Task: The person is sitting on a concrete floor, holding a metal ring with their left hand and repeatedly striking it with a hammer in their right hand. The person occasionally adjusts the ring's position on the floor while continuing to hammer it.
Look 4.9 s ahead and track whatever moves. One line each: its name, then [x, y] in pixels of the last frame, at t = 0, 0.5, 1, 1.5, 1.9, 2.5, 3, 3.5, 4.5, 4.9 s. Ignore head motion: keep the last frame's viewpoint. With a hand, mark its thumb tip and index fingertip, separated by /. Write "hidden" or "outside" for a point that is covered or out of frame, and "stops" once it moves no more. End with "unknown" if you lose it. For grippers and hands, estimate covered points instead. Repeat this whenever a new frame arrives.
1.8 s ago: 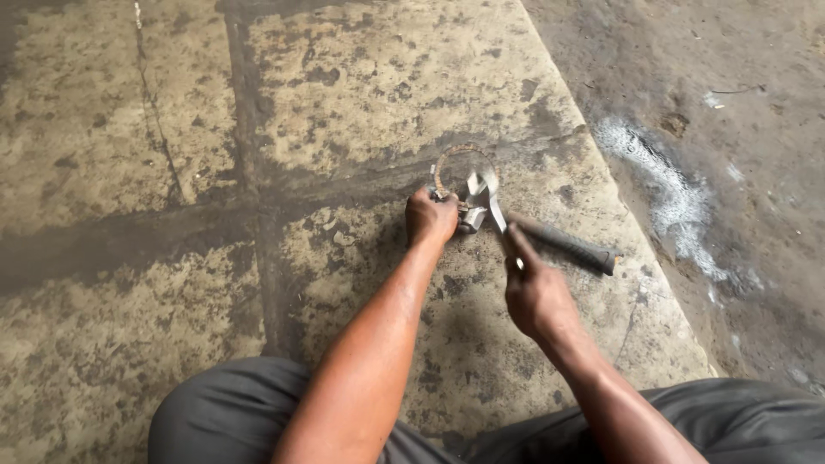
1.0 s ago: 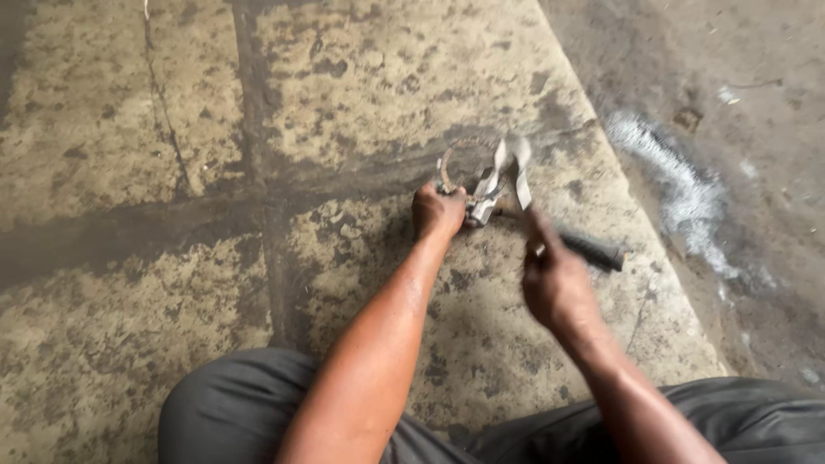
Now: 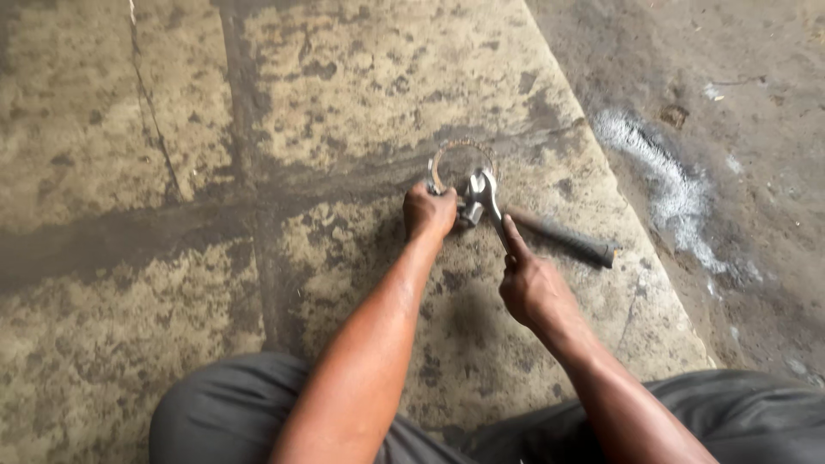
steel open-ended wrench: [499, 224] [524, 196] [529, 194] [495, 229] [517, 214] [527, 193] [515, 207] [543, 191] [540, 193] [530, 221]
right hand: [516, 254]/[516, 208] [525, 243]/[536, 197] [521, 251]/[533, 201] [516, 270]/[514, 219] [534, 247]/[531, 201] [528, 244]/[541, 197] [518, 244]/[514, 216] [532, 233]/[548, 187] [532, 233]/[540, 202] [525, 245]/[533, 214]

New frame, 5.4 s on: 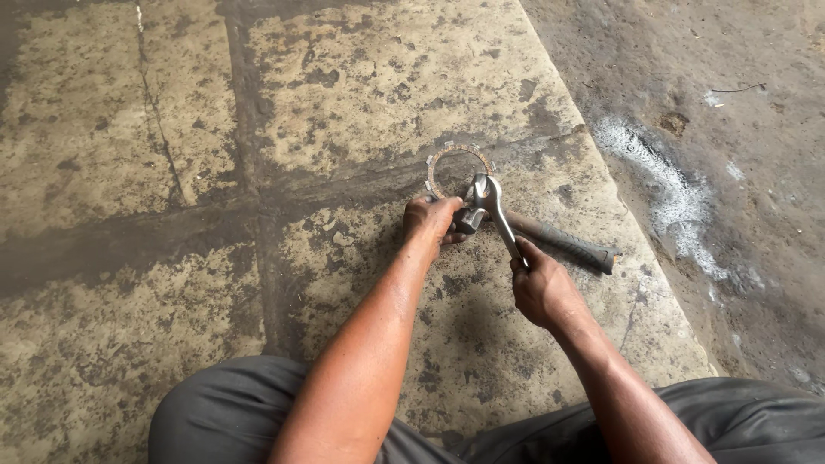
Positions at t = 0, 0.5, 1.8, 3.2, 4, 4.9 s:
steel open-ended wrench: [507, 236] [533, 198] [533, 196] [525, 224] [520, 210] [512, 209]
left hand: [457, 201]/[445, 202] [448, 196]/[439, 200] [452, 193]/[438, 196] [452, 198]/[441, 206] [453, 195]/[435, 198] [448, 196]/[428, 199]
right hand: [516, 262]/[519, 240] [530, 243]/[532, 210] [522, 236]/[525, 210] [521, 240]/[514, 224] [522, 245]/[523, 204] [524, 243]/[524, 195]

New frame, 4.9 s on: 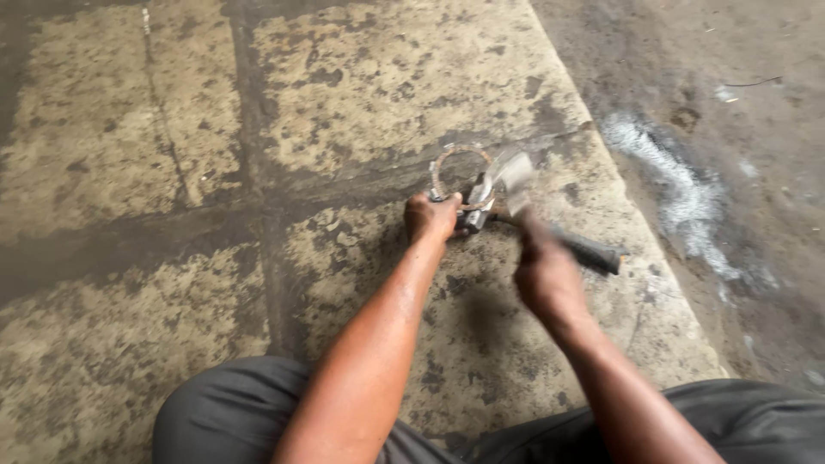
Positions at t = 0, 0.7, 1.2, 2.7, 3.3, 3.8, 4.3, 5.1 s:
steel open-ended wrench: [522, 210] [551, 222] [535, 236] [515, 236] [513, 230] [545, 192] [543, 198] [506, 229]
toothed metal clutch ring: [464, 177] [473, 183] [481, 190] [471, 176] stops
left hand: [458, 196]/[437, 199] [462, 190]/[448, 196] [458, 193]/[449, 179] [469, 197]/[433, 186] [464, 196]/[450, 201] [464, 200]/[442, 200] [464, 198]/[445, 200] [465, 196]/[449, 198]
right hand: [534, 245]/[534, 196] [549, 240]/[558, 205] [539, 265]/[544, 229] [525, 268]/[525, 235] [525, 257]/[525, 233] [537, 241]/[537, 221] [534, 242]/[530, 216] [520, 251]/[517, 227]

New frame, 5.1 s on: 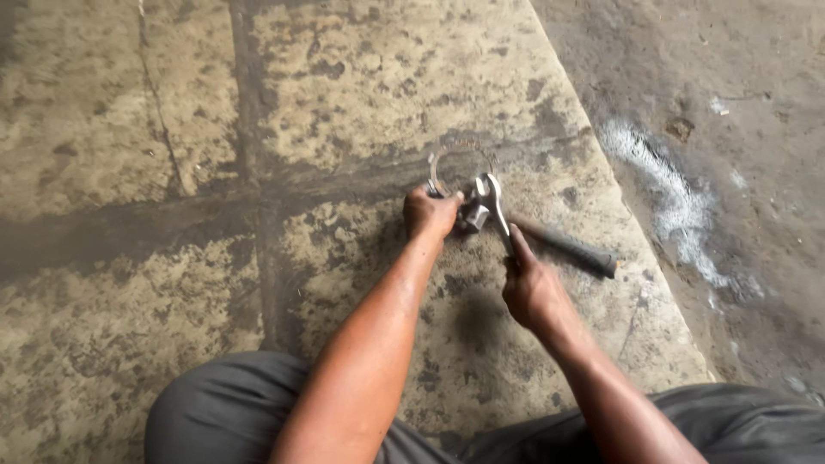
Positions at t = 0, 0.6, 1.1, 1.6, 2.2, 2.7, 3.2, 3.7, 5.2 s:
steel open-ended wrench: [503, 227] [510, 235] [543, 193] [508, 229] [518, 208] [511, 212] [537, 193] [505, 221] [585, 218]
left hand: [461, 193]/[446, 196] [451, 195]/[448, 201] [458, 206]/[450, 204] [458, 205]/[451, 204] [459, 203]/[453, 205] [456, 204]/[450, 206] [455, 209]/[451, 210] [460, 204]/[452, 206] [444, 191]/[454, 180]
right hand: [516, 249]/[513, 225] [517, 257]/[519, 222] [534, 240]/[545, 200] [518, 256]/[518, 225] [520, 249]/[527, 215] [523, 254]/[525, 217] [530, 231]/[537, 198] [516, 253]/[520, 213] [563, 225]/[573, 221]

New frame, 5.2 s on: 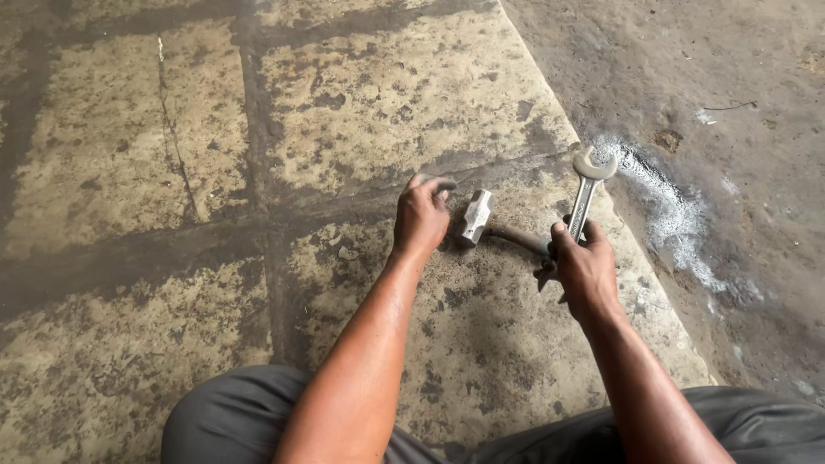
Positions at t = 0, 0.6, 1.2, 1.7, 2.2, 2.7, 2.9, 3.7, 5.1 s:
steel open-ended wrench: [577, 219] [551, 225] [562, 221] [568, 222] [558, 210] [518, 238] [520, 243] [551, 219] [544, 222]
toothed metal clutch ring: [464, 182] [460, 186] [471, 133] [503, 160] [466, 206] [462, 214] [483, 223] [494, 229] [459, 175]
left hand: [441, 198]/[450, 188] [434, 219]/[437, 196] [444, 147]/[441, 143] [457, 166]/[470, 169] [444, 187]/[437, 175] [437, 189]/[420, 195] [461, 227]/[449, 224] [470, 214]/[475, 200] [450, 196]/[433, 195]
right hand: [555, 226]/[567, 222] [531, 229]/[537, 231] [545, 221]/[553, 222] [554, 216]/[551, 223] [550, 231]/[559, 215] [522, 257]/[524, 240] [520, 258]/[523, 242] [528, 238]/[542, 224] [544, 267]/[536, 260]

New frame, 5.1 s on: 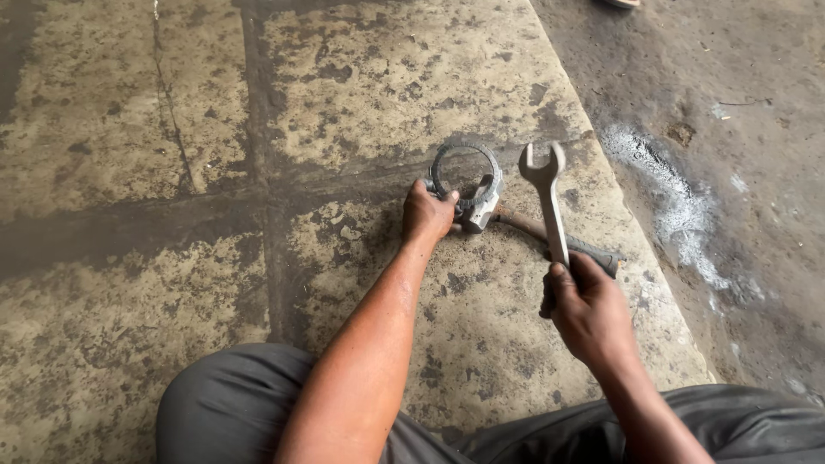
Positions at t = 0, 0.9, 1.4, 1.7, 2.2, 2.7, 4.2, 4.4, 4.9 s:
steel open-ended wrench: [554, 226] [525, 235] [543, 214] [523, 235] [551, 205] [545, 214] [506, 239] [549, 197] [520, 219]
left hand: [455, 194]/[437, 191] [455, 191]/[443, 189] [459, 195]/[447, 197] [457, 194]/[449, 198] stops
right hand: [552, 271]/[543, 263] [534, 256]/[532, 252] [543, 249]/[537, 250] [530, 261]/[529, 259] [550, 247]/[544, 240] [537, 252]/[533, 248] [524, 262]/[528, 227] [538, 252]/[543, 215] [531, 258]/[536, 224]

